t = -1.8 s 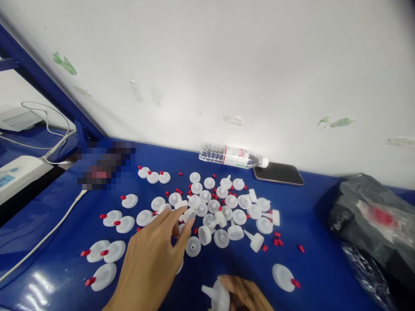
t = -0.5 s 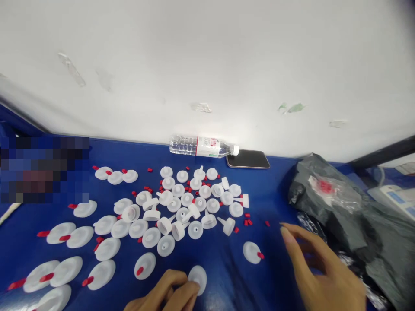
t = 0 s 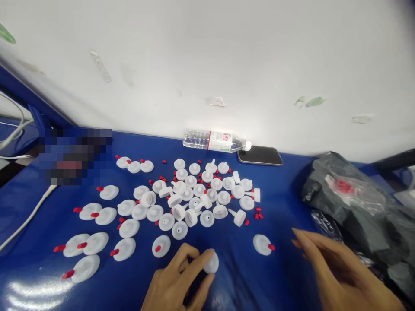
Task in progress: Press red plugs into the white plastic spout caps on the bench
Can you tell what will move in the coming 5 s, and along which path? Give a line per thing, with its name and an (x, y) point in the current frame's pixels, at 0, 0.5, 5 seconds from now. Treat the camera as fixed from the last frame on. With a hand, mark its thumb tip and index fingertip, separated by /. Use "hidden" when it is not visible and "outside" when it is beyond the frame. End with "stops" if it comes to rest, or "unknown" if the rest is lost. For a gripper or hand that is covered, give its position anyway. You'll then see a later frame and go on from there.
white spout cap: (211, 262) (210, 261) outside
small red plug: (253, 237) (215, 267) outside
left hand: (204, 274)/(214, 255) (207, 270)/(216, 252) (199, 307)/(209, 293)
right hand: (302, 238)/(302, 231) (220, 268)/(210, 265) (285, 218)/(276, 213)

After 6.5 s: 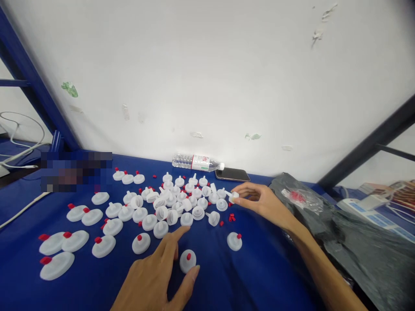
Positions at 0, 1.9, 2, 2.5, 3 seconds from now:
white spout cap: (233, 198) (201, 274) (200, 265) (202, 266) (203, 264)
left hand: (187, 256)/(188, 229) (188, 274)/(203, 266) (188, 269)/(202, 259) (199, 272)/(205, 257) (199, 272)/(205, 255)
right hand: (234, 199)/(233, 195) (231, 215)/(231, 215) (230, 214)/(231, 217) (231, 205)/(232, 210) (216, 241)/(218, 241)

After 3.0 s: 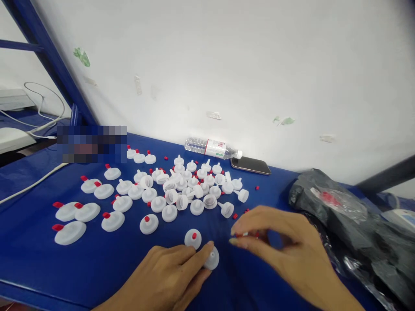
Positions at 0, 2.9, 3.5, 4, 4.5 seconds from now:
white spout cap: (212, 257) hidden (258, 200) stops
white spout cap: (243, 195) (239, 215) (225, 241) (212, 263) (213, 261)
left hand: (207, 266)/(215, 247) (198, 272)/(211, 249) unknown
right hand: (231, 237)/(234, 239) (242, 223)/(241, 209) (224, 270)/(224, 246) (256, 216)/(255, 215) (255, 208)/(251, 209)

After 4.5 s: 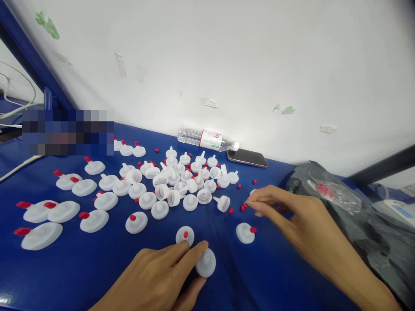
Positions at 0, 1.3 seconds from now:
right hand: (251, 203)/(247, 205) (211, 269)/(209, 276)

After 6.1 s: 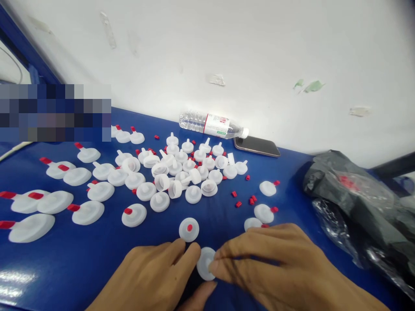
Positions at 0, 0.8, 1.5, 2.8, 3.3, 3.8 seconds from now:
white spout cap: (207, 263) (211, 243) stops
white spout cap: (209, 187) (209, 187) (209, 187) hidden hidden (204, 271)
small red plug: (239, 204) (239, 204) (239, 204) (239, 204) (228, 204) (217, 265)
left hand: (204, 278)/(196, 269) (203, 270)/(200, 263) (197, 272)/(196, 277) unknown
right hand: (226, 279)/(211, 278) (248, 220)/(238, 214) (219, 192)/(217, 180) (239, 192)/(241, 193) (231, 207)/(234, 211) (221, 266)/(220, 271)

